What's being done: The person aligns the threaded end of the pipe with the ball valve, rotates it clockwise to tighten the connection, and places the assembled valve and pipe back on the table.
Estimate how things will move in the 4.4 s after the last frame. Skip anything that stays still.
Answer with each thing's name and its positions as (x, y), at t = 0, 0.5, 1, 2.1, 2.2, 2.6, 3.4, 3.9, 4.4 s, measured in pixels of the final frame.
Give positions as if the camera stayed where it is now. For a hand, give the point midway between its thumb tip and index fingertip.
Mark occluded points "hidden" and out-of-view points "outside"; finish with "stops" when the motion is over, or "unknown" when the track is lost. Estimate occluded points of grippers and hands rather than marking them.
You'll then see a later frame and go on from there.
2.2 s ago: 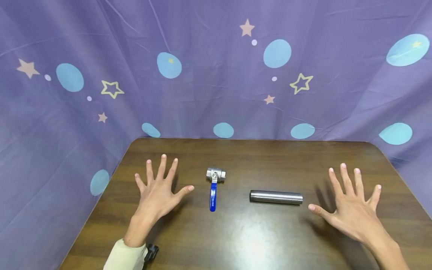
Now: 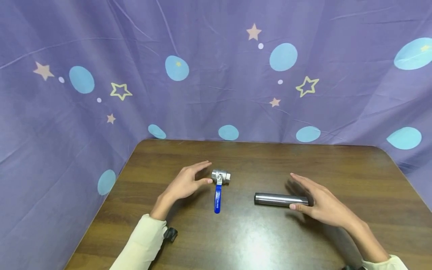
metal ball valve with blue handle: (220, 180) (220, 180) (220, 180) (220, 175) (221, 173) (222, 170) (230, 162) (235, 161) (236, 161)
threaded steel pipe: (282, 200) (282, 200) (282, 200) (284, 189) (285, 186) (286, 172) (280, 165) (275, 163) (273, 161)
left hand: (207, 172) (211, 174) (215, 174) (216, 170) (216, 169) (216, 165) (224, 156) (229, 156) (231, 156)
right hand: (285, 189) (282, 199) (281, 201) (285, 188) (285, 184) (288, 172) (281, 165) (278, 162) (276, 161)

